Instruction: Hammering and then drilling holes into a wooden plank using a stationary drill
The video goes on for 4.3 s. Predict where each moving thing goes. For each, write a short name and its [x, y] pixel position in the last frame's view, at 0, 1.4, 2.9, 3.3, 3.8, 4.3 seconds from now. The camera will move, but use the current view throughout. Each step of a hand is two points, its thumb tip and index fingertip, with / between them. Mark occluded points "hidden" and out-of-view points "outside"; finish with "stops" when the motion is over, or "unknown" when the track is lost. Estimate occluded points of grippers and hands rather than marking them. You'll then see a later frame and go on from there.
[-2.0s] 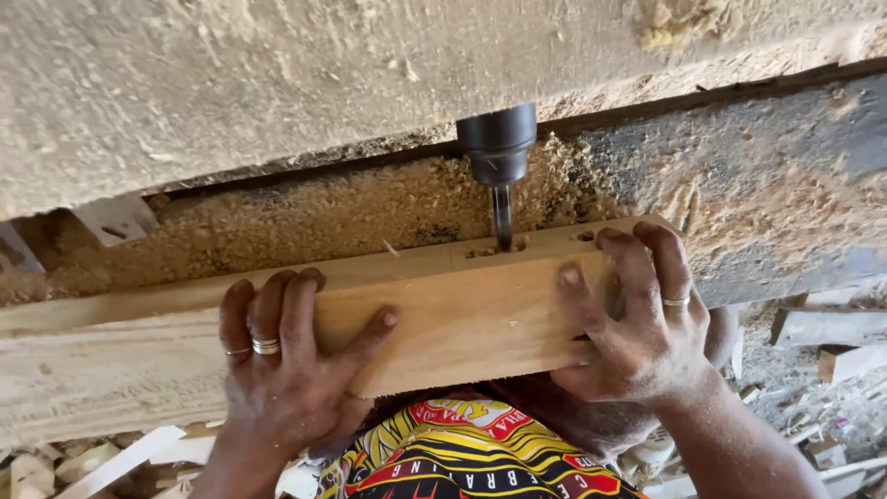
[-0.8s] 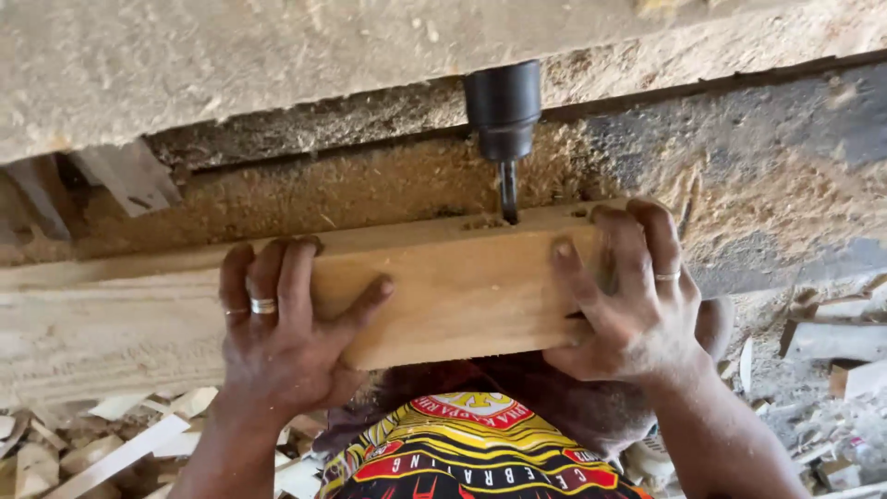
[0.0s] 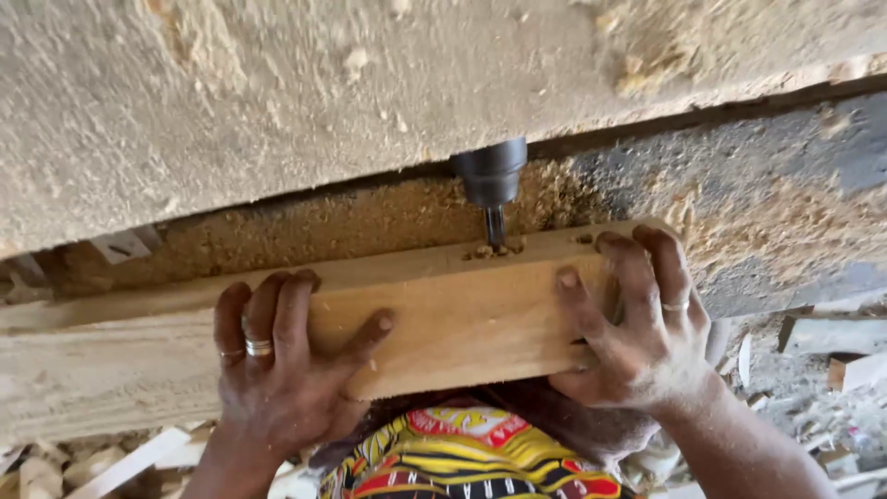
left hand: [373, 366]/[388, 301] [361, 319]/[392, 279] [364, 341]/[392, 303] [371, 359]/[390, 303] [368, 355]/[384, 301] [366, 364]/[387, 291]

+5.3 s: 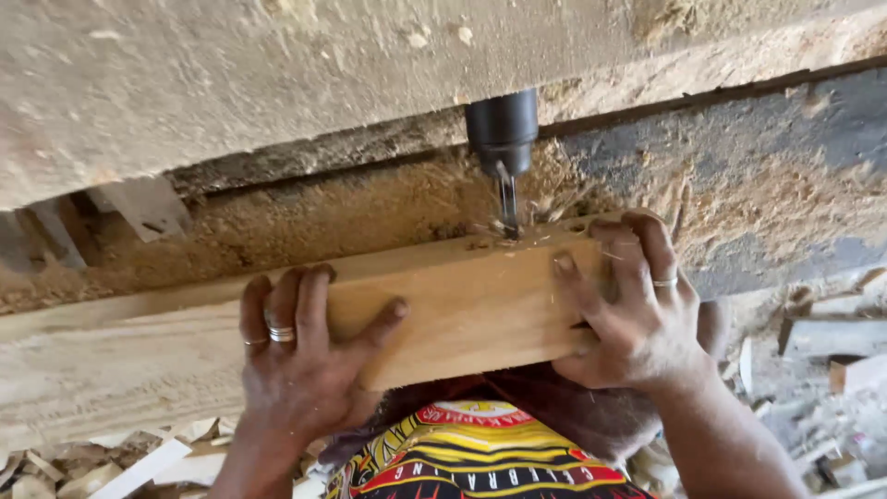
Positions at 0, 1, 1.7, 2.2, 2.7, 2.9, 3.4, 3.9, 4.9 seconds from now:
long pale wooden plank: [353, 306] [356, 300] [359, 298] [360, 288] [354, 287] [354, 284] [350, 282] [351, 280] [343, 296]
left hand: [378, 351]/[397, 292] [392, 352]/[397, 284] [397, 345]/[403, 283] [393, 334]/[405, 274] [395, 331]/[398, 275] [386, 312]/[400, 269] [392, 321]/[399, 261] [393, 318]/[399, 261] [371, 330]/[394, 267]
right hand: [571, 316]/[556, 249] [559, 325]/[552, 253] [563, 306]/[557, 243] [566, 308]/[556, 237] [561, 305]/[552, 237] [559, 306]/[551, 233] [563, 305]/[553, 230] [565, 307]/[554, 227] [554, 277]/[557, 215]

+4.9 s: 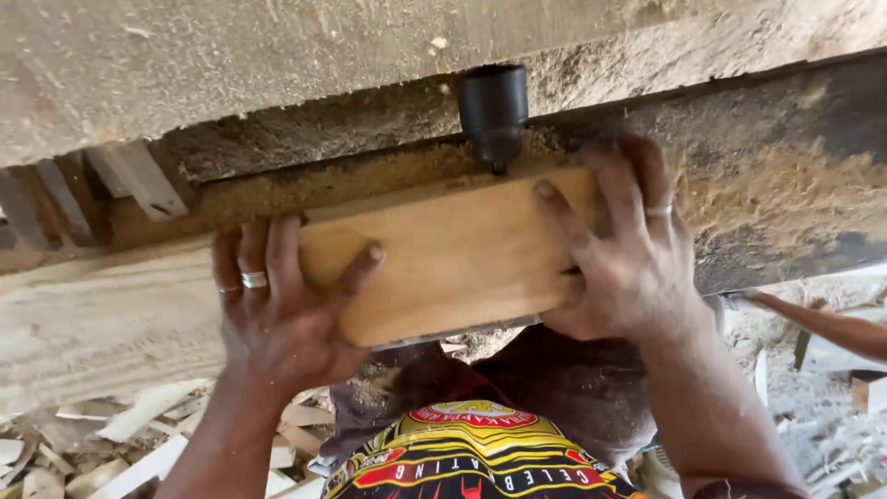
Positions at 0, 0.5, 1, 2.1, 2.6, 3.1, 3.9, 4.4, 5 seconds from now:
long pale wooden plank: [326, 261] [354, 294] [350, 293] [346, 278] [344, 274] [339, 258] [348, 287] stops
left hand: [356, 296]/[377, 231] [409, 337]/[391, 268] [376, 326]/[386, 257] [405, 315]/[389, 249] [383, 292]/[389, 243] [402, 298]/[376, 228] [383, 336]/[388, 264] [395, 320]/[390, 251] [382, 301]/[392, 247]
right hand: [543, 247]/[543, 180] [515, 335]/[575, 254] [526, 328]/[562, 252] [530, 310]/[559, 240] [521, 306]/[554, 233] [520, 290]/[550, 220] [524, 327]/[558, 246] [522, 313]/[556, 244] [529, 310]/[551, 240]

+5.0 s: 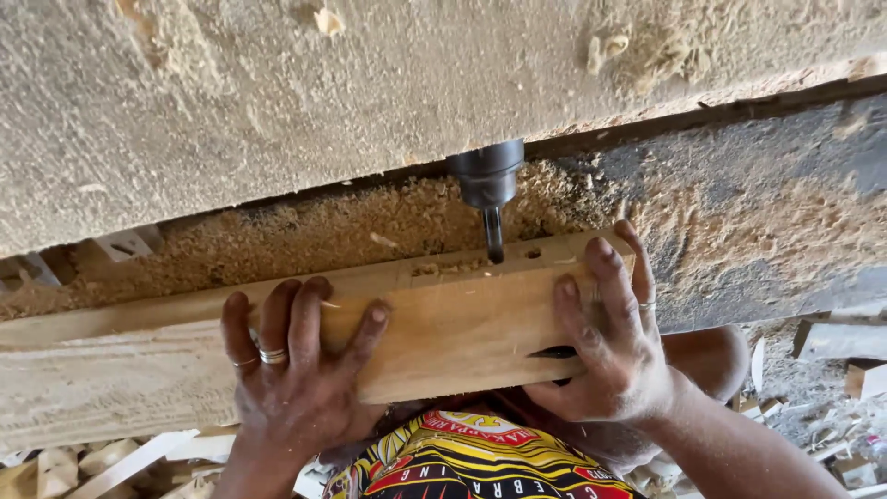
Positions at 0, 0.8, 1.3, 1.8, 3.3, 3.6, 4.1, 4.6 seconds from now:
long pale wooden plank: [340, 324] [330, 311] [332, 300] [331, 352] [325, 326] [320, 326] [334, 347] [334, 349]
left hand: [376, 340]/[385, 293] [414, 355]/[377, 280] [372, 362]/[374, 274] [375, 377]/[374, 321] [393, 363]/[368, 295] [379, 374]/[366, 300] [396, 391]/[373, 317] [359, 347]/[380, 317]
right hand: [531, 351]/[556, 287] [528, 341]/[557, 266] [538, 335]/[559, 245] [515, 386]/[555, 315] [527, 357]/[551, 274] [535, 349]/[555, 267] [512, 373]/[547, 310] [515, 375]/[546, 316]

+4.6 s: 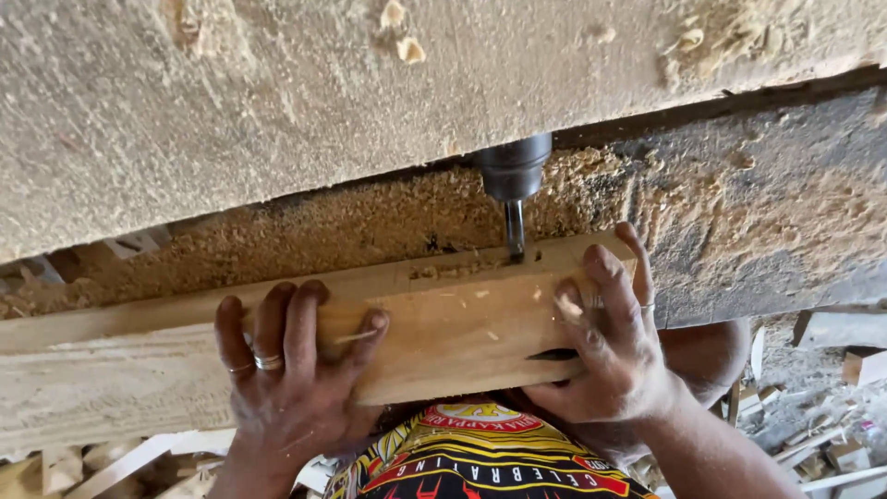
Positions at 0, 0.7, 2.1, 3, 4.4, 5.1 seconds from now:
long pale wooden plank: [337, 330] [336, 322] [320, 344] [331, 358] [335, 349] [332, 351]
left hand: [362, 329]/[383, 297] [387, 357]/[382, 289] [360, 372]/[369, 315] [405, 457]/[377, 321] [417, 412]/[379, 318] [412, 405]/[381, 315]
right hand: [520, 357]/[554, 296] [522, 345]/[557, 277] [521, 366]/[544, 286] [539, 389]/[555, 313] [560, 374]/[567, 306] [546, 374]/[574, 288]

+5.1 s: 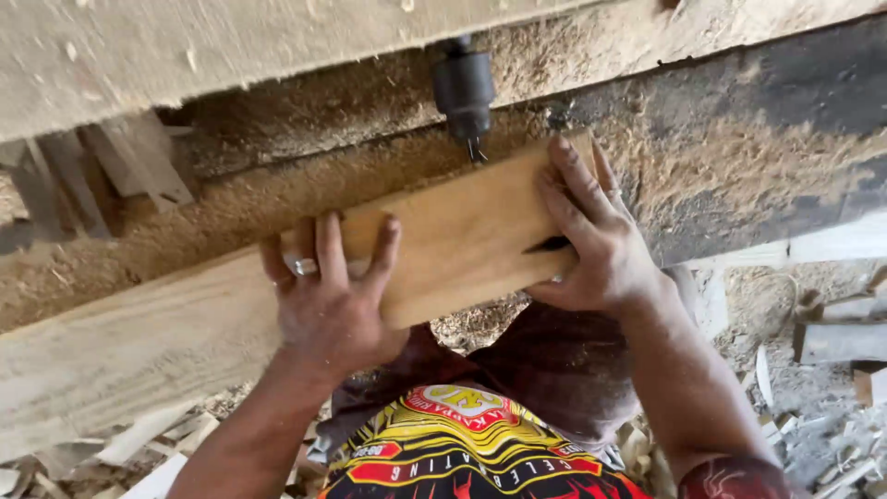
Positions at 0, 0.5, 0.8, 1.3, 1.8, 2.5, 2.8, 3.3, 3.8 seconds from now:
long pale wooden plank: [359, 249] [379, 253] [382, 257] [376, 226] [378, 240] [376, 232] [378, 238] [367, 265] [362, 234]
left hand: [424, 303]/[397, 217] [424, 324]/[416, 234] [430, 326]/[420, 233] [414, 301]/[416, 193] [388, 304]/[416, 209] [385, 304]/[417, 199] [390, 311]/[419, 212] [382, 327]/[414, 245] [379, 306]/[403, 205]
right hand: [530, 267]/[541, 178] [544, 286]/[564, 210] [549, 283]/[562, 212] [527, 259]/[548, 172] [535, 271]/[560, 193] [535, 270]/[565, 192] [539, 290]/[565, 186] [521, 313]/[549, 229] [517, 277]/[543, 190]

